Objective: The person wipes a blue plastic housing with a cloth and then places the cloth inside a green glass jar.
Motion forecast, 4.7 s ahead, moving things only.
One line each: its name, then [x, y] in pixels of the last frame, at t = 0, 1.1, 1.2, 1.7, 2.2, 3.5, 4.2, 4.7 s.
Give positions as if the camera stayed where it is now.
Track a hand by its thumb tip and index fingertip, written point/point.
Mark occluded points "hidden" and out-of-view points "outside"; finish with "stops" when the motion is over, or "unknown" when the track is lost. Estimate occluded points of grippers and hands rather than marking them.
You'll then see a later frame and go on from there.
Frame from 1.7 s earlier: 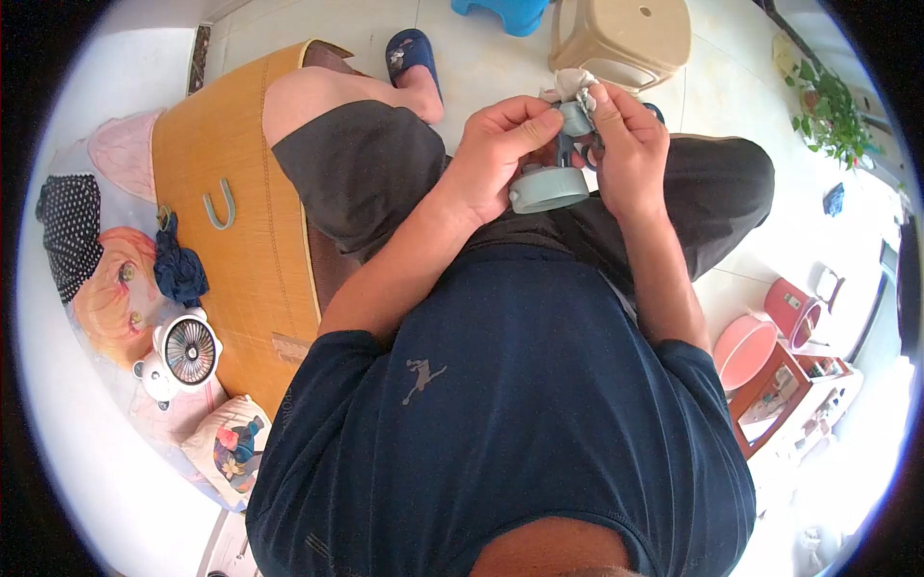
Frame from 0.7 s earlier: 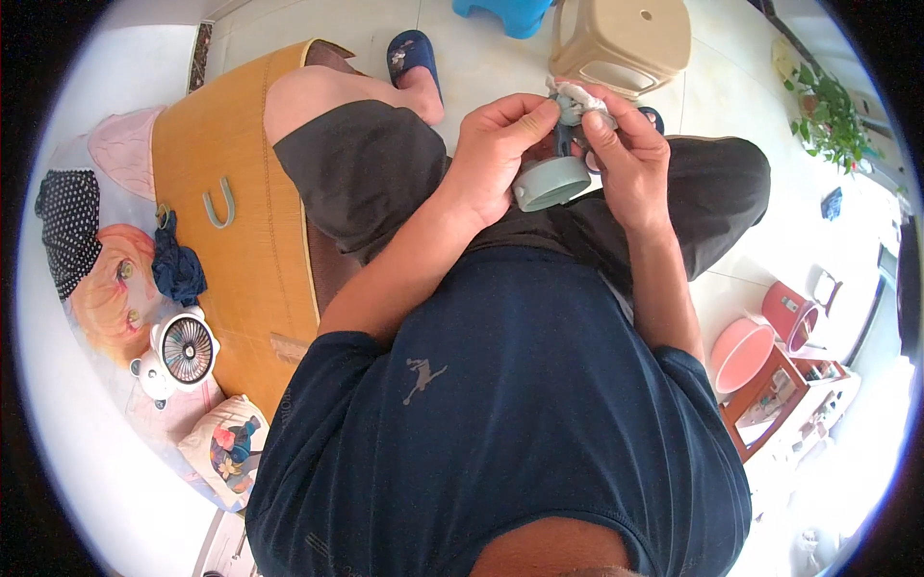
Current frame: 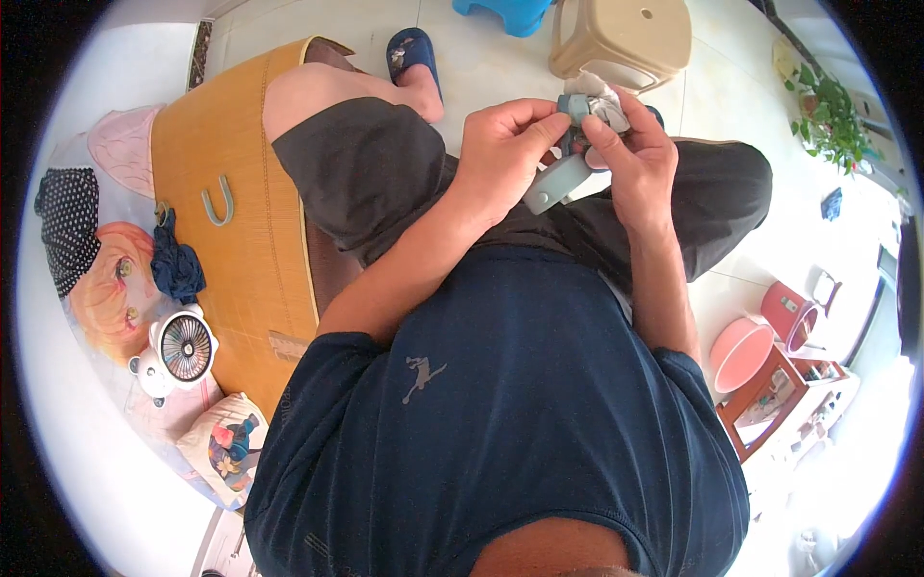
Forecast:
blue-green plastic bottle lid: [557, 180] [542, 176] [543, 174] [542, 176] [566, 154] [568, 162] [551, 156] [534, 149]
crumpled white wiping cloth: [602, 100] [595, 101] [596, 98] [630, 143] [597, 165] [594, 174] [622, 156] [619, 162]
left hand: [562, 119]/[570, 117] [549, 111]/[559, 114] [549, 110]/[559, 112] [557, 121]/[553, 114] [572, 145]/[553, 117] [578, 153]/[575, 107] [572, 211]/[549, 90] [546, 176]/[529, 76]
right hand: [593, 118]/[592, 89] [581, 116]/[590, 91] [582, 113]/[590, 89] [632, 99]/[620, 96] [606, 112]/[570, 109] [611, 121]/[577, 114] [637, 113]/[602, 98] [649, 113]/[608, 97]

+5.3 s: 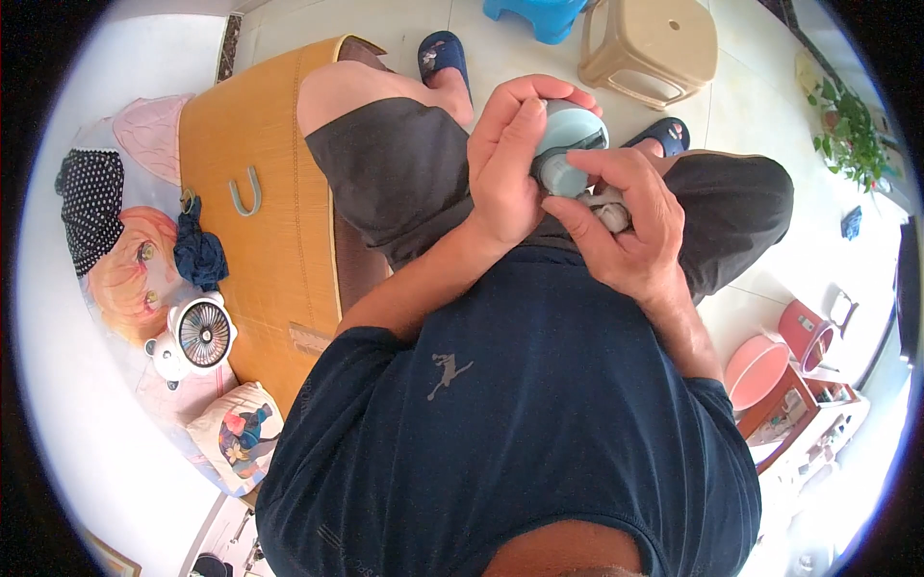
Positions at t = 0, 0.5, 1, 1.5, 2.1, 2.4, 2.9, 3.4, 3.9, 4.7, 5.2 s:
blue-green plastic bottle lid: [569, 144] [554, 139] [544, 142] [556, 153] [555, 140] [559, 141] [556, 142] [550, 139] [557, 142] [553, 129] [551, 135]
crumpled white wiping cloth: [609, 212] [636, 197] [606, 200] [614, 169] [611, 184] [624, 192] [614, 182] [607, 184] [606, 184] [593, 177] [593, 178]
left hand: [522, 101]/[569, 91] [531, 110]/[548, 77] [516, 116]/[541, 91] [535, 129]/[560, 101] [534, 117]/[555, 92] [524, 85]/[573, 95] [513, 81]/[581, 99] [496, 74]/[573, 87] [499, 83]/[579, 96] [493, 82]/[574, 88] [507, 86]/[574, 103]
right hand: [553, 205]/[574, 156] [603, 179]/[615, 139] [609, 167]/[600, 147] [607, 164]/[609, 141] [618, 154]/[616, 134] [584, 177]/[595, 131] [572, 183]/[589, 147] [568, 175]/[587, 149] [571, 175]/[584, 159] [554, 172]/[586, 147] [560, 173]/[570, 162]

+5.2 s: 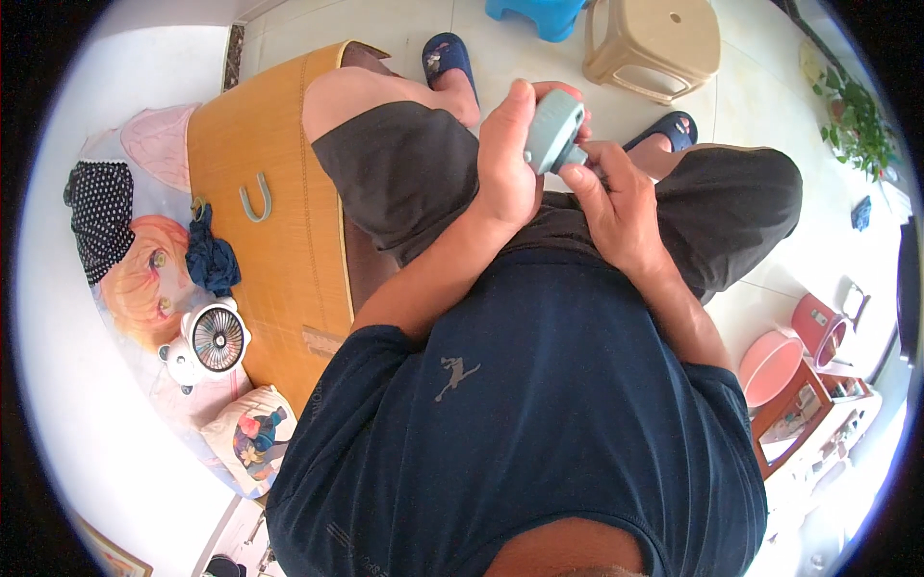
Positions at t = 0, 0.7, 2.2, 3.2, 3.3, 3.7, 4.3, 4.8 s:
blue-green plastic bottle lid: [554, 133] [560, 147] [551, 138] [545, 118] [545, 116] [567, 143] [549, 134] [529, 128]
crumpled white wiping cloth: [599, 175] [572, 139] [551, 97] [541, 153] [549, 148] [584, 109] [567, 104] [572, 131]
left hand: [508, 86]/[576, 100] [527, 92]/[572, 97] [519, 90]/[561, 92] [510, 72]/[569, 72] [509, 78]/[562, 68] [533, 92]/[581, 78] [522, 82]/[578, 72] [502, 90]/[533, 83]
right hand: [565, 171]/[575, 159] [574, 117]/[565, 76] [569, 132]/[569, 100] [544, 161]/[559, 133] [543, 157]/[563, 130] [591, 106]/[602, 97] [591, 119]/[587, 94] [594, 148]/[581, 126]

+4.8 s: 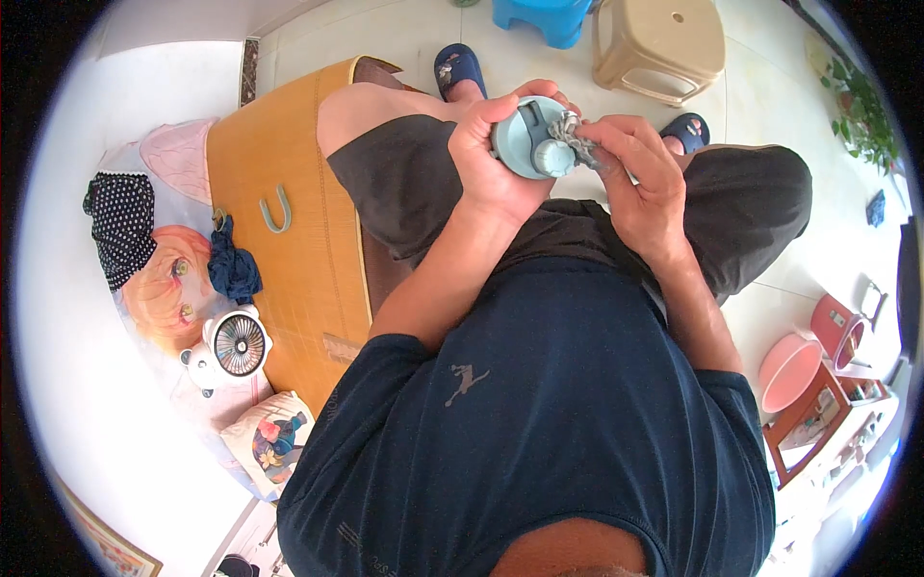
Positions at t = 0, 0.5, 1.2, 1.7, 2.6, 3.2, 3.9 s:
blue-green plastic bottle lid: [533, 137] [560, 182] [536, 130] [529, 126] [568, 167] [567, 169] [558, 165]
crumpled white wiping cloth: [576, 138] [549, 160] [587, 146] [582, 133] [568, 134] [593, 156] [591, 141]
left hand: [504, 101]/[534, 92] [516, 86]/[591, 115] [476, 67]/[557, 87] [466, 71]/[538, 78] [489, 74]/[594, 105] [514, 66]/[593, 116] [487, 70]/[583, 104]
right hand: [599, 154]/[584, 132] [578, 159]/[547, 145] [599, 150]/[591, 129] [590, 134]/[586, 116] [589, 138]/[577, 120] [610, 151]/[605, 139] [600, 149]/[595, 124]

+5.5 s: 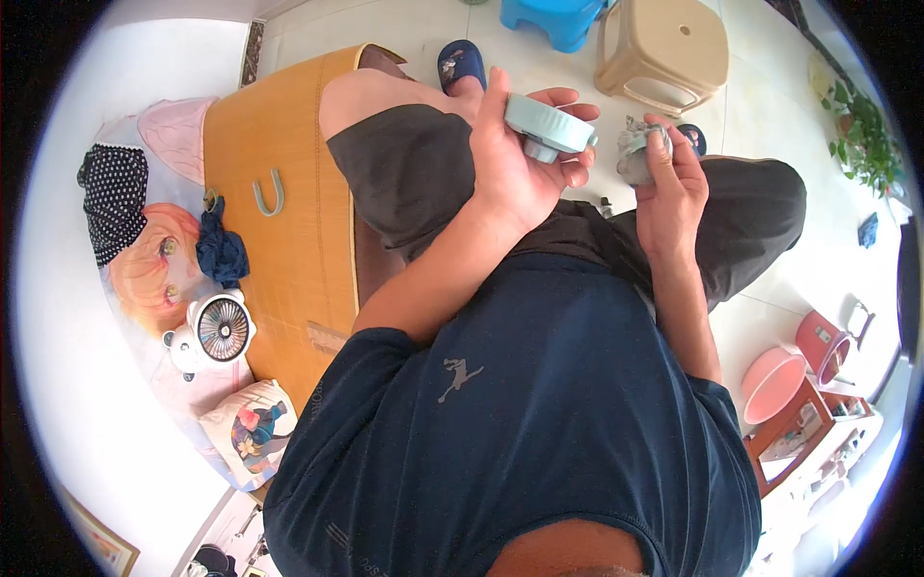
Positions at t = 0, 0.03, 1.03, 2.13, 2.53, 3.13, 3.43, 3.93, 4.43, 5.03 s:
blue-green plastic bottle lid: [549, 127] [548, 126] [587, 136] [584, 132] [585, 131] [599, 133] [595, 122] [582, 134] [593, 142] [572, 133]
crumpled white wiping cloth: [638, 151] [638, 151] [631, 120] [631, 118] [635, 138] [635, 103] [637, 104] [619, 125] [620, 122] [597, 122]
left hand: [491, 76]/[575, 97] [488, 75]/[574, 95] [623, 194]/[587, 88] [636, 179]/[575, 81] [638, 194]/[569, 75] [636, 200]/[584, 74] [625, 181]/[573, 64] [588, 178]/[579, 86] [596, 180]/[590, 96] [576, 174]/[578, 91]
right hand: [659, 133]/[650, 117] [657, 136]/[649, 120] [641, 141]/[636, 109] [645, 125]/[626, 92] [644, 119]/[622, 98] [646, 100]/[632, 95] [650, 101]/[640, 89] [621, 128]/[631, 120] [630, 122]/[630, 117] [613, 137]/[605, 103]

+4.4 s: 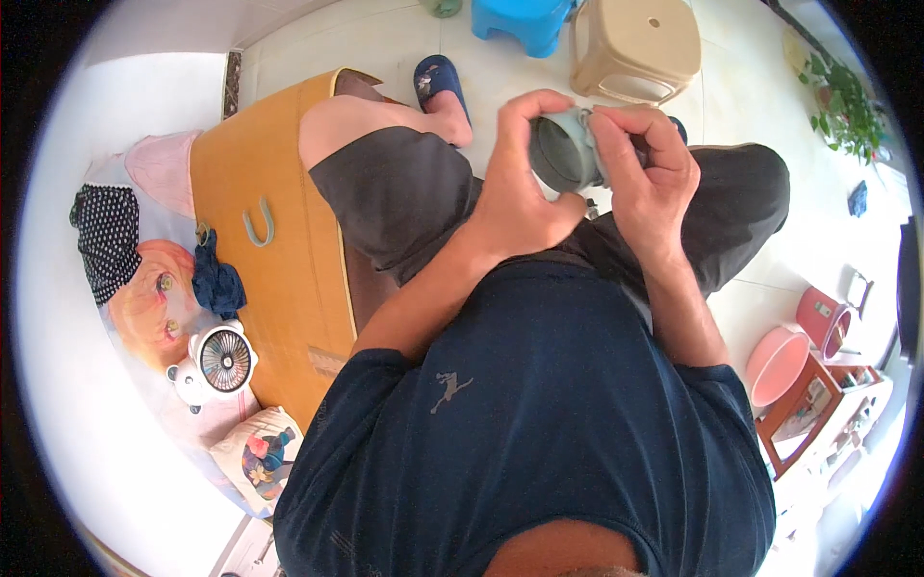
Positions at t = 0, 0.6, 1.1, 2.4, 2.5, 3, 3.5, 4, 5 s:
blue-green plastic bottle lid: [567, 150] [547, 142] [575, 163] [543, 143] [569, 167] [574, 160] [561, 139] [530, 127] [523, 113]
crumpled white wiping cloth: [592, 127] [569, 130] [572, 115] [582, 133] [584, 120] [590, 116] [597, 129] [557, 147] [533, 139]
left hand: [574, 186]/[560, 105] [554, 182]/[548, 100] [567, 199]/[559, 75] [547, 186]/[543, 69] [561, 212]/[574, 85] [563, 203]/[582, 75] [564, 179]/[583, 79] [483, 80]/[545, 84] [481, 77]/[531, 77]
right hand: [602, 126]/[601, 121] [586, 143]/[575, 110] [602, 128]/[589, 112] [597, 142]/[583, 129] [601, 135]/[588, 120] [609, 140]/[595, 120] [610, 136]/[604, 110] [557, 167]/[559, 130] [541, 136]/[541, 121]

